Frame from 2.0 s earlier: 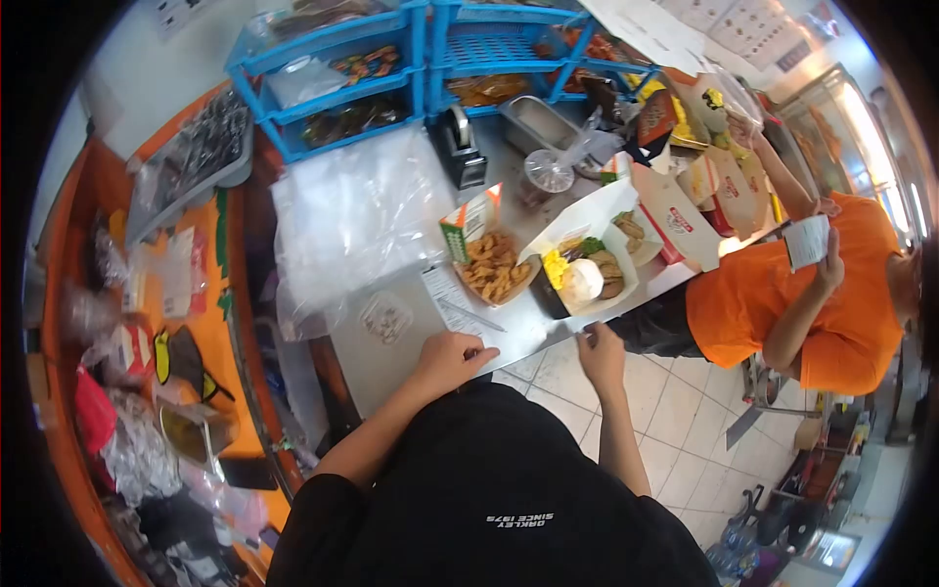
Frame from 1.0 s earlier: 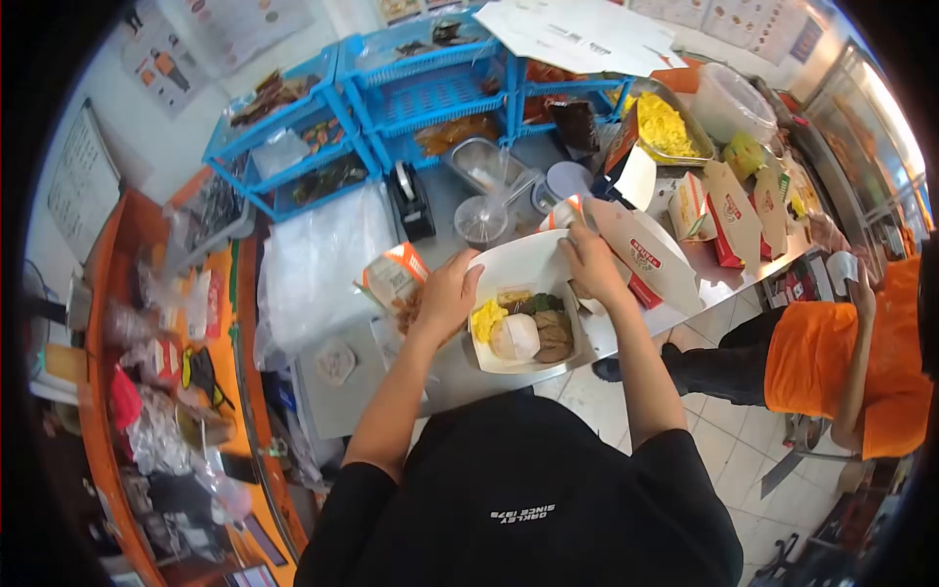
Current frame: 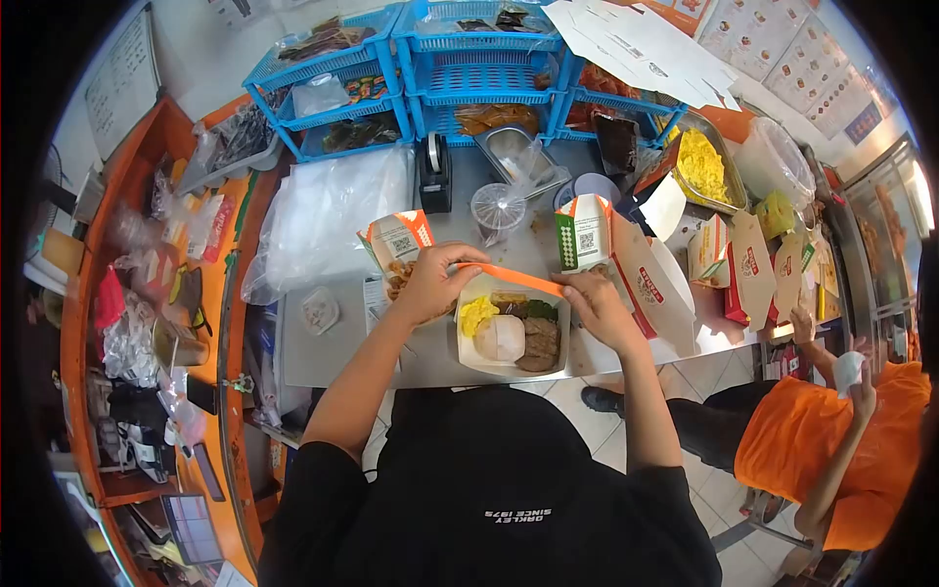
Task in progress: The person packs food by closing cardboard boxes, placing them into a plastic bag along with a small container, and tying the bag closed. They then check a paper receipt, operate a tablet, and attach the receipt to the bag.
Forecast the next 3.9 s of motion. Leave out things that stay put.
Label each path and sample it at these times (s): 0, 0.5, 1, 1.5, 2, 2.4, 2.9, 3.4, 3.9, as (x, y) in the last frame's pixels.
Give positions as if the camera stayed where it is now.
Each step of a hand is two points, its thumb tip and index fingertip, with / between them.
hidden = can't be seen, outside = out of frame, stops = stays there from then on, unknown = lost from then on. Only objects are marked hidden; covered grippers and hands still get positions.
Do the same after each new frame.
orange Mang Katsu meal box: (512, 323) (509, 340) (515, 339) (500, 343) (510, 344) (510, 351) (512, 353) stops
small white box of fried bites: (405, 264) (405, 264) (405, 264) (405, 264) (405, 264) (405, 264) (405, 264) (413, 279) (448, 247)
left hand: (478, 265)/(486, 256) (480, 345)/(469, 325) (459, 351)/(428, 319) (443, 331)/(432, 330) (450, 334)/(439, 338) (458, 353)/(441, 335) (454, 346)/(442, 339) (419, 326)/(406, 299) (436, 289)/(428, 273)
right hand: (563, 287)/(559, 275) (553, 336)/(557, 321) (581, 342)/(592, 319) (579, 244)/(588, 228) (614, 123)/(628, 111) (557, 349)/(559, 337) (562, 336)/(560, 342) (556, 344)/(564, 344) (555, 346)/(572, 339)

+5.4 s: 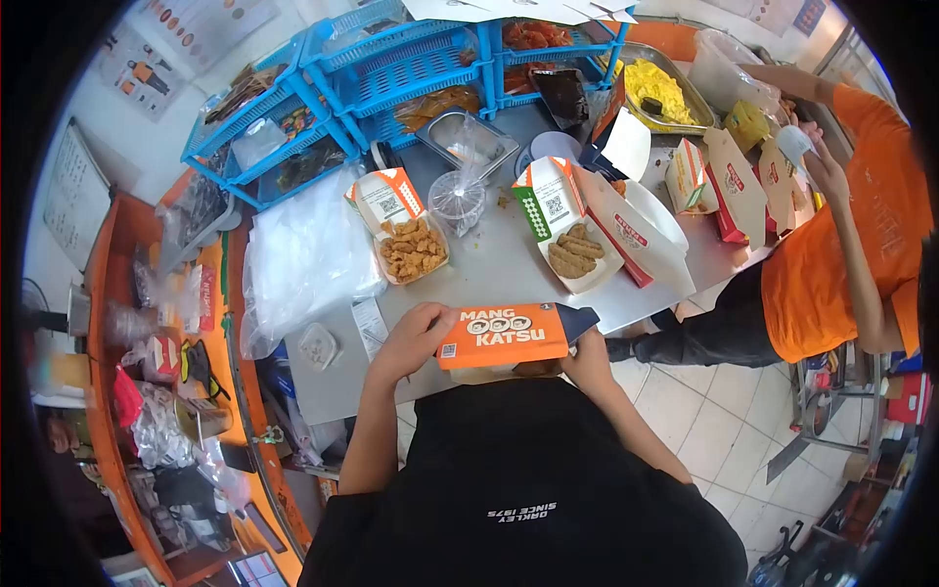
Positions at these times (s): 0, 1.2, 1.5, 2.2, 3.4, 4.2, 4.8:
orange Mang Katsu meal box: (505, 338) (481, 333) (474, 335) (468, 327) (421, 321) (421, 303) (424, 301)
left hand: (456, 314)/(452, 316) (434, 333)/(426, 339) (435, 361)/(425, 327) (470, 361)/(471, 340) (431, 346)/(424, 342) (432, 334)/(428, 327) (439, 333)/(435, 327)
right hand: (560, 339)/(563, 332) (515, 317)/(528, 309) (519, 348)/(517, 306) (449, 257)/(460, 250) (396, 181)/(406, 184) (467, 276)/(464, 268) (452, 330)/(486, 288)

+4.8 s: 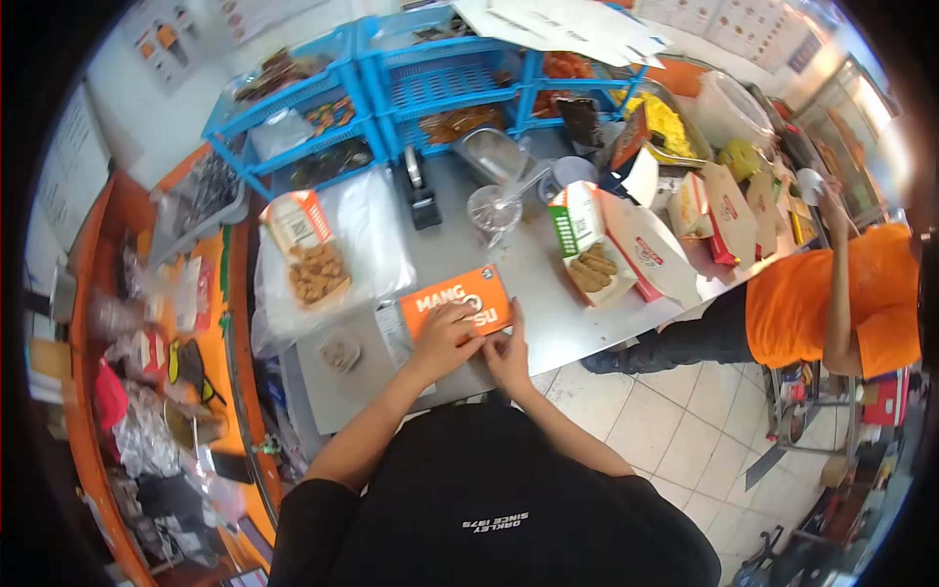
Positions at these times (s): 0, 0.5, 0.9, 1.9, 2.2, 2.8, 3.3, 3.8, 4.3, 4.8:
small white box of fried rolls: (591, 260) (587, 261) (576, 297) (430, 320) (447, 308) (449, 307) (433, 320) (371, 316) (359, 285) (419, 289)
left hand: (476, 338)/(473, 333) (494, 335)/(491, 305) (554, 269)/(521, 236) (406, 366)/(400, 343) (452, 333)/(446, 263) (483, 341)/(471, 272) (435, 364)/(400, 300) (377, 347)/(340, 306) (358, 308)/(323, 289) (412, 326)/(377, 281)
right hand: (484, 337)/(519, 298) (618, 291)/(626, 285) (600, 335)/(613, 308) (462, 318)/(434, 300) (482, 294)/(461, 266) (481, 329)/(486, 287) (458, 303)/(458, 290) (419, 195)/(420, 204) (383, 268)/(378, 292) (428, 314)/(448, 316)

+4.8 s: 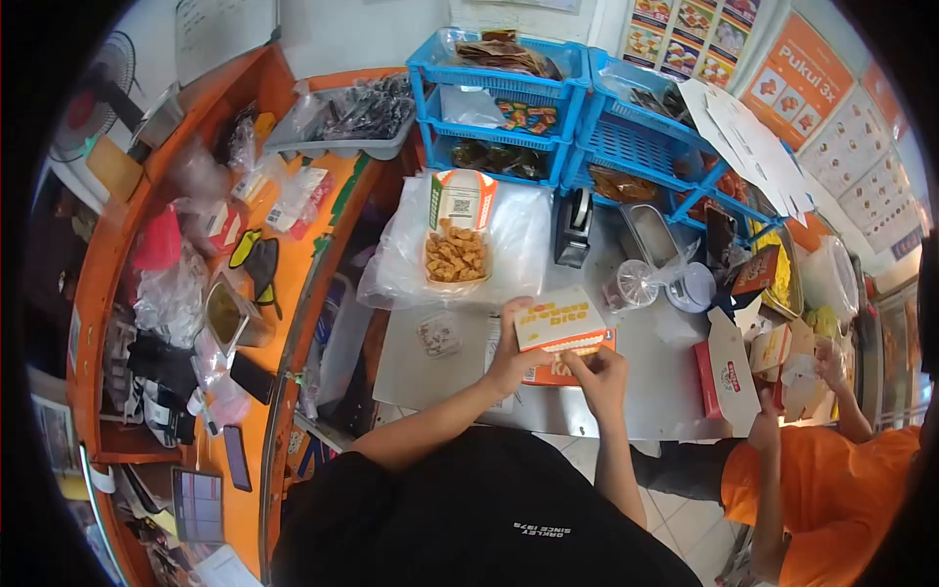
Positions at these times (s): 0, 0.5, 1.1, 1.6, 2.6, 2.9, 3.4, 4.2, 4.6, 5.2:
small white box of fried bites: (456, 247) (462, 245) (499, 261) (569, 333) (583, 334) (583, 334) (577, 332) (517, 302) (438, 287) (461, 263)
small white box of fried rolls: (560, 324) (565, 345) stops
left hand: (549, 356)/(531, 299) (471, 216)/(422, 175) (454, 266)/(460, 251) (575, 275)/(561, 216) (576, 372)/(612, 308) (593, 376)/(619, 309) (593, 377)/(614, 317) (524, 342)/(513, 290) (439, 327)/(420, 279) (465, 283)/(439, 246)
right hand: (564, 351)/(576, 360) (592, 237)/(601, 235) (532, 269)/(540, 262) (604, 357)/(611, 346) (625, 350)/(624, 323) (598, 367)/(633, 334) (609, 339)/(620, 318) (577, 280)/(562, 277) (577, 231)/(574, 234) (565, 254)/(575, 257)

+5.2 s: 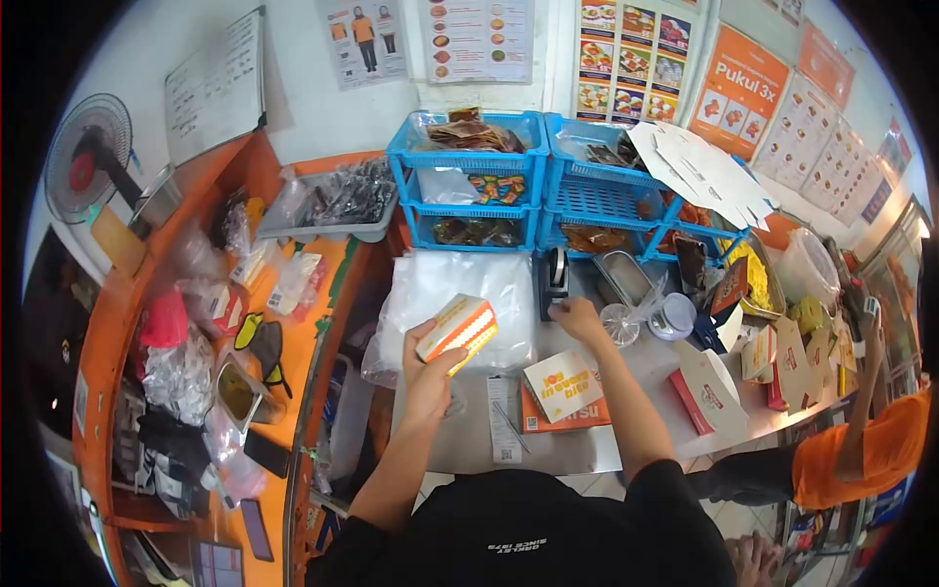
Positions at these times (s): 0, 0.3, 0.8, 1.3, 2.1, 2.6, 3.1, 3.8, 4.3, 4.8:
small white box of fried bites: (456, 332) (513, 334) (536, 348) (568, 375) stops
clear plastic bag: hidden hidden hidden hidden hidden hidden hidden (445, 298) (457, 303) (457, 316)
small clear lidded container: (442, 398) (442, 398) (442, 398) (442, 398) (443, 390) (450, 394) (476, 408) stops
bagged cup of yellow drink: hidden hidden (649, 374) (634, 356) (647, 348) stops
left hand: (463, 348)/(436, 318) (519, 354)/(493, 322) (539, 374)/(520, 334) (561, 418)/(533, 354) (472, 410)/(461, 376) (467, 402)/(463, 383) (449, 350)/(443, 316) (426, 260)/(430, 258) (436, 274)/(439, 269) (452, 355)/(440, 322)
right hand: (548, 310)/(558, 311) (550, 338)/(540, 353) (549, 364)/(559, 385) (635, 361)/(634, 354) (628, 347)/(621, 356) (630, 375)/(624, 382) (472, 346)/(472, 336) (470, 326)/(470, 328) (471, 339)/(481, 326) (472, 326)/(481, 327)

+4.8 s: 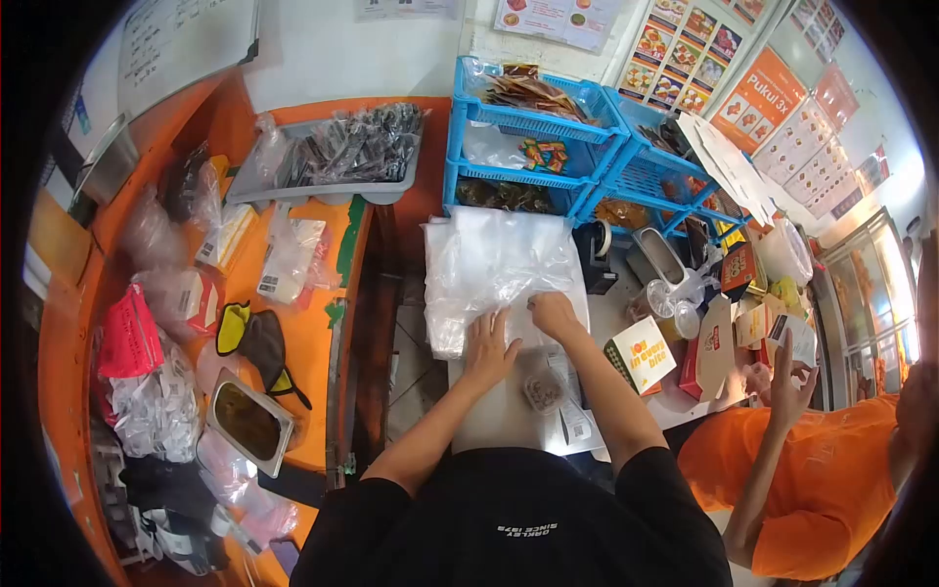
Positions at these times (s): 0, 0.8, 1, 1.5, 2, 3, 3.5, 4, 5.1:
clear plastic bag: (514, 293) (620, 250) (566, 328) (520, 354) (565, 384) (552, 424) (526, 450) (552, 383) (579, 386)
left hand: (517, 338)/(505, 303) (580, 323)/(596, 319) (541, 305)/(551, 308) (427, 319)/(421, 296) (532, 380)/(522, 369) (530, 471)/(518, 469) (465, 487)/(455, 498) (323, 449)/(309, 424) (564, 370)/(540, 355)
right hand: (525, 303)/(532, 303) (715, 239)/(693, 235) (635, 335)/(595, 318) (618, 363)/(615, 361) (576, 383)/(572, 409) (546, 454)/(552, 460) (551, 449)/(563, 445) (706, 326)/(688, 320) (627, 357)/(637, 341)

